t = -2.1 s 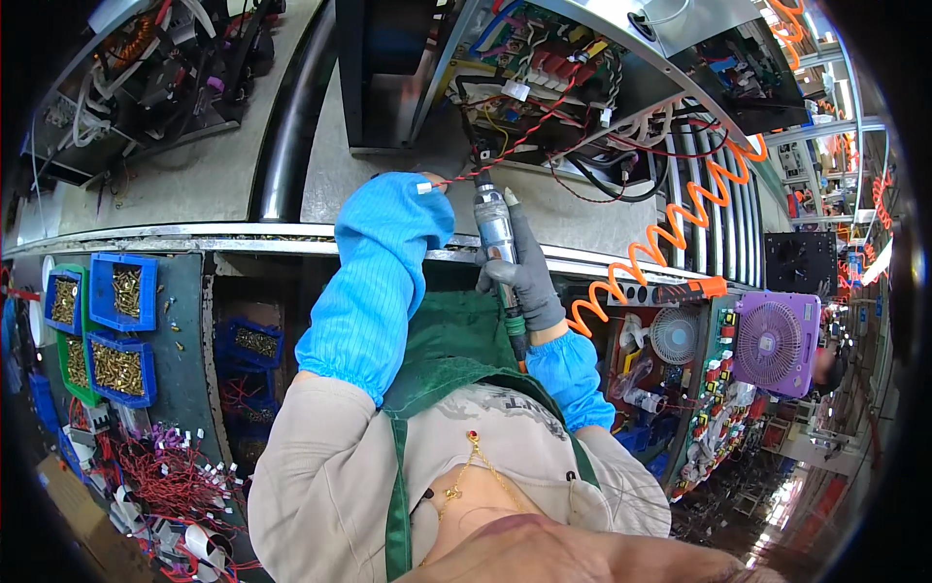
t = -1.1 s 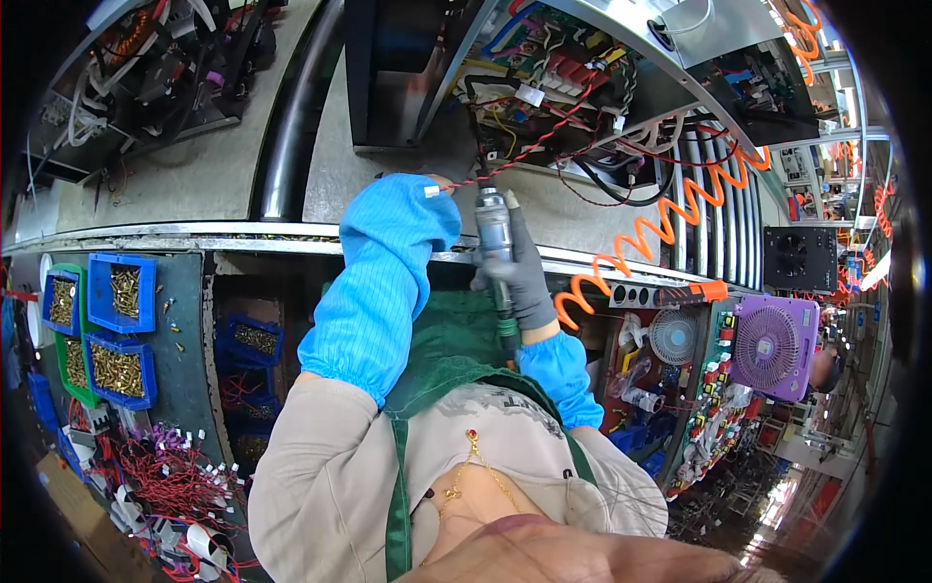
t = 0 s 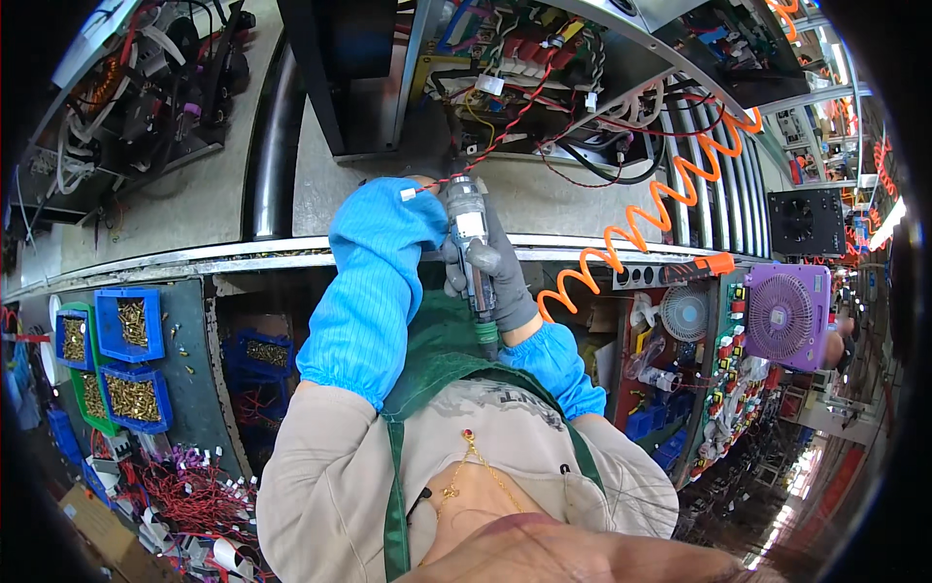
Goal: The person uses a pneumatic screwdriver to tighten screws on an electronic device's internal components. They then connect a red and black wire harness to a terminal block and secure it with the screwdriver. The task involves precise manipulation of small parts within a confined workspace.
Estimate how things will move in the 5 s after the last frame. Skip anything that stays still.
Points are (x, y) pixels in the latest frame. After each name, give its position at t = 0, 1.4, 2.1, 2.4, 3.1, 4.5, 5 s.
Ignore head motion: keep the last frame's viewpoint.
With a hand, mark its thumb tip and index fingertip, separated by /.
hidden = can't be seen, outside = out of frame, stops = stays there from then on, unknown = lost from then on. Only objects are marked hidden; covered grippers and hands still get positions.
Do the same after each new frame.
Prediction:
silver pneumatic screwdriver: (470, 233) (526, 275) (587, 212) stops
thin red and black wire harness: (565, 178) (565, 178) (565, 178) (565, 178) (560, 148) (553, 141) (553, 141)
right hand: (471, 249)/(467, 197) (516, 278)/(512, 233) (554, 193)/(555, 163) (540, 153)/(538, 159) (552, 159)/(544, 156) (539, 164)/(532, 155) (541, 170)/(531, 160)

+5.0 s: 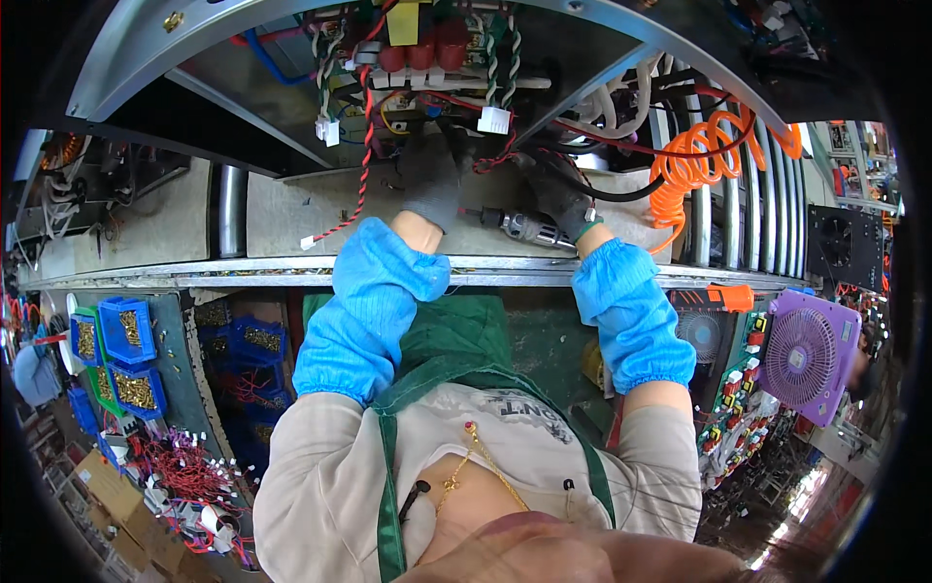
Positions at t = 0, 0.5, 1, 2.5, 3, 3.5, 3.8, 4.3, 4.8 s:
left hand: (452, 141)/(448, 138) (429, 133)/(435, 127) (438, 134)/(432, 124) (442, 125)/(436, 114) (453, 128)/(451, 119) (461, 144)/(456, 126) (458, 144)/(447, 126) (431, 123)/(428, 116) (429, 126)/(426, 117)
right hand: (521, 173)/(513, 159) (518, 173)/(508, 156) (517, 176)/(504, 156) (520, 161)/(521, 147) (513, 160)/(523, 145) (518, 156)/(526, 153) (474, 195)/(483, 170) (451, 142)/(458, 131) (454, 146)/(454, 135)

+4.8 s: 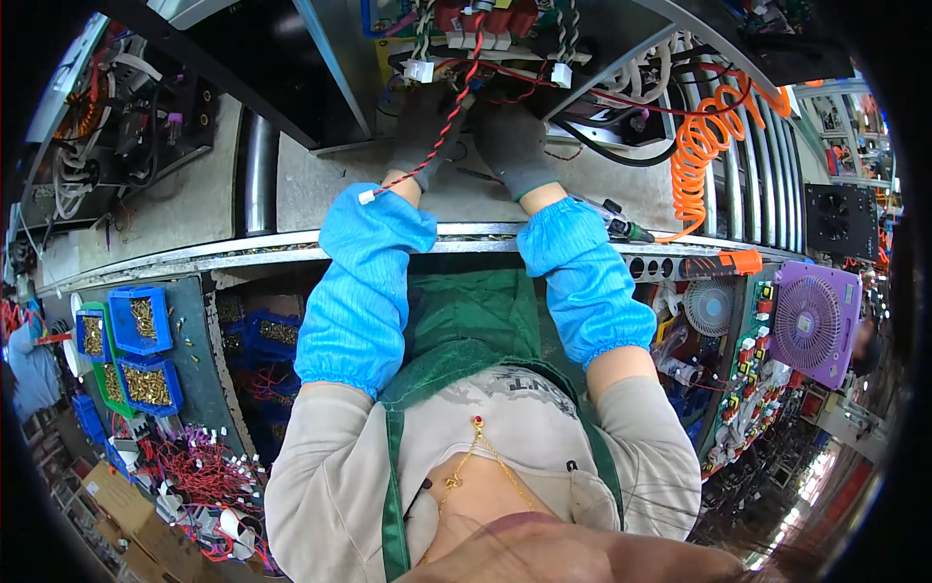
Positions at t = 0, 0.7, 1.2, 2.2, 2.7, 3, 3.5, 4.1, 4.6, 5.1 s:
thin red and black wire harness: (520, 96) (474, 151) (479, 119) (458, 135) (456, 91) (464, 91) (471, 94) (471, 91) (470, 85) (488, 83)
left hand: (457, 106)/(453, 98) (456, 128)/(445, 110) (483, 148)/(477, 134) (432, 162)/(423, 141) (376, 114)/(366, 95) (390, 111)/(384, 92) (399, 100)/(393, 87) (394, 98)/(383, 89) (404, 112)/(396, 97) (409, 114)/(397, 95)
right hand: (483, 124)/(482, 114) (538, 157)/(542, 147) (499, 142)/(504, 131) (481, 162)/(488, 146) (414, 127)/(415, 101) (416, 130)/(418, 112) (420, 125)/(422, 110) (430, 120)/(432, 115) (423, 107)/(423, 102) (427, 106)/(434, 100)

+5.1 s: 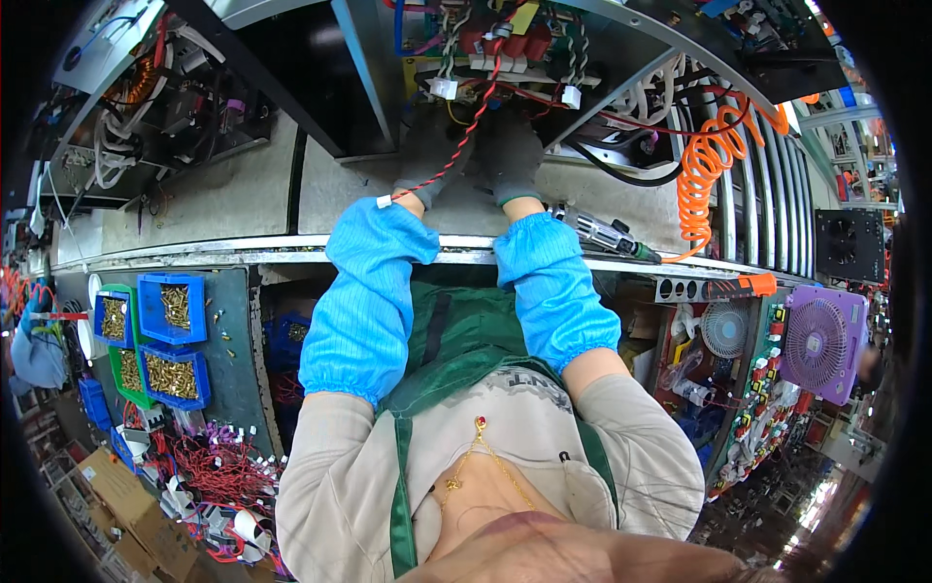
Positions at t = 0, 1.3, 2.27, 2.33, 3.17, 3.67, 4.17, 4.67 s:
thin red and black wire harness: (543, 111) (533, 161) (555, 117) (557, 119) stops
left hand: (470, 132)/(459, 114) (419, 182)/(418, 165) (478, 145)/(477, 133) (478, 148)/(479, 135) (473, 148)/(478, 130) (478, 144)/(475, 131) (473, 147)/(466, 130) (471, 145)/(467, 127)
right hand: (486, 127)/(491, 122) (467, 189)/(474, 174) (484, 143)/(495, 127) (485, 145)/(494, 129) (517, 140)/(528, 132) (513, 178)/(511, 157) (516, 158)/(513, 135) (525, 161)/(526, 143)

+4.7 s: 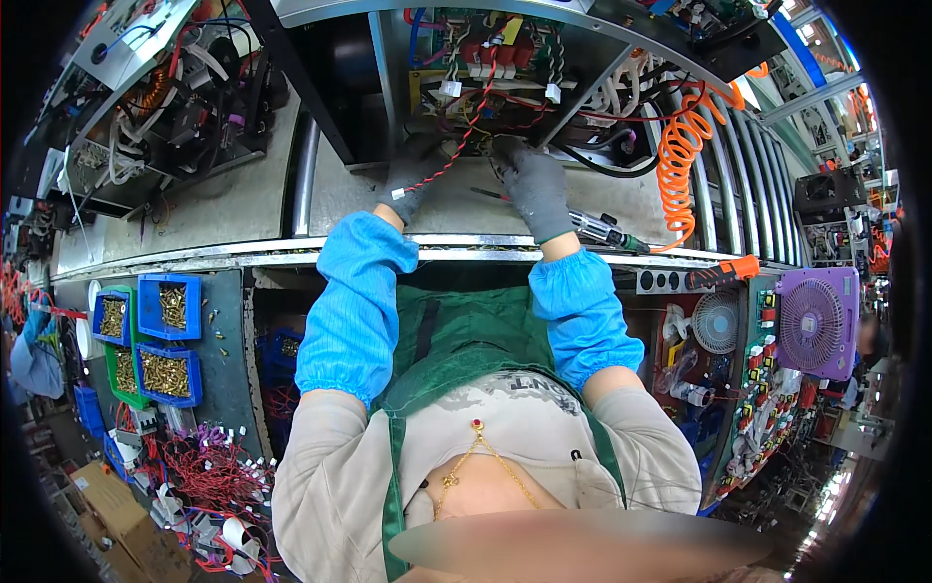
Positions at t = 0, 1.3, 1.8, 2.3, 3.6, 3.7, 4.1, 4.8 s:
left hand: (448, 152)/(444, 137) (462, 153)/(457, 144) (465, 148)/(459, 137) (461, 138)/(455, 128) (460, 132)/(441, 111) (460, 132)/(437, 108) (462, 128)/(452, 117) (462, 132)/(452, 123)
right hand: (497, 163)/(499, 147) (484, 140)/(492, 137) (473, 149)/(486, 140) (481, 139)/(489, 131) (484, 144)/(485, 136) (485, 144)/(487, 136) (483, 143)/(484, 136) (476, 142)/(481, 141)

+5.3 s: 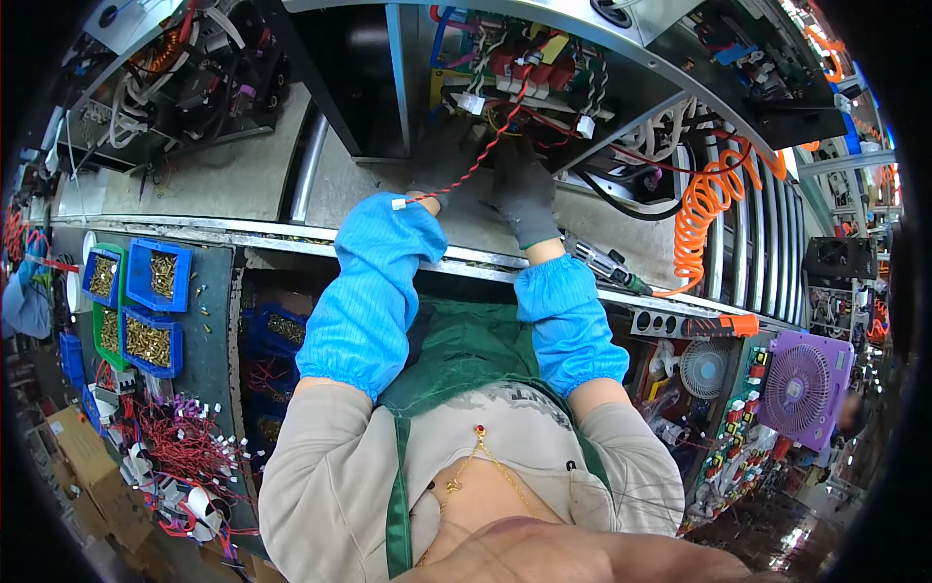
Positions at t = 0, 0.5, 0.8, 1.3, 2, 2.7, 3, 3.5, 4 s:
silver pneumatic screwdriver: (590, 258) (590, 258) (590, 258) (586, 274) (501, 276) (488, 271) (458, 270) (441, 257) (445, 262)
thin red and black wire harness: (553, 143) (521, 199) stops
left hand: (481, 135)/(475, 119) (477, 142)/(476, 122) (473, 135)/(472, 127) (473, 133)/(472, 124) (481, 131)/(481, 121) (478, 129)/(478, 120) (482, 139)/(484, 131) (439, 206)/(432, 203) (445, 203)/(436, 206)
right hand: (497, 166)/(495, 143) (503, 179)/(506, 149) (501, 188)/(509, 153) (564, 285)/(579, 272) (490, 296)/(521, 220) (508, 287)/(520, 215) (466, 277)/(502, 212) (468, 265)/(498, 212) (456, 262)/(496, 209)

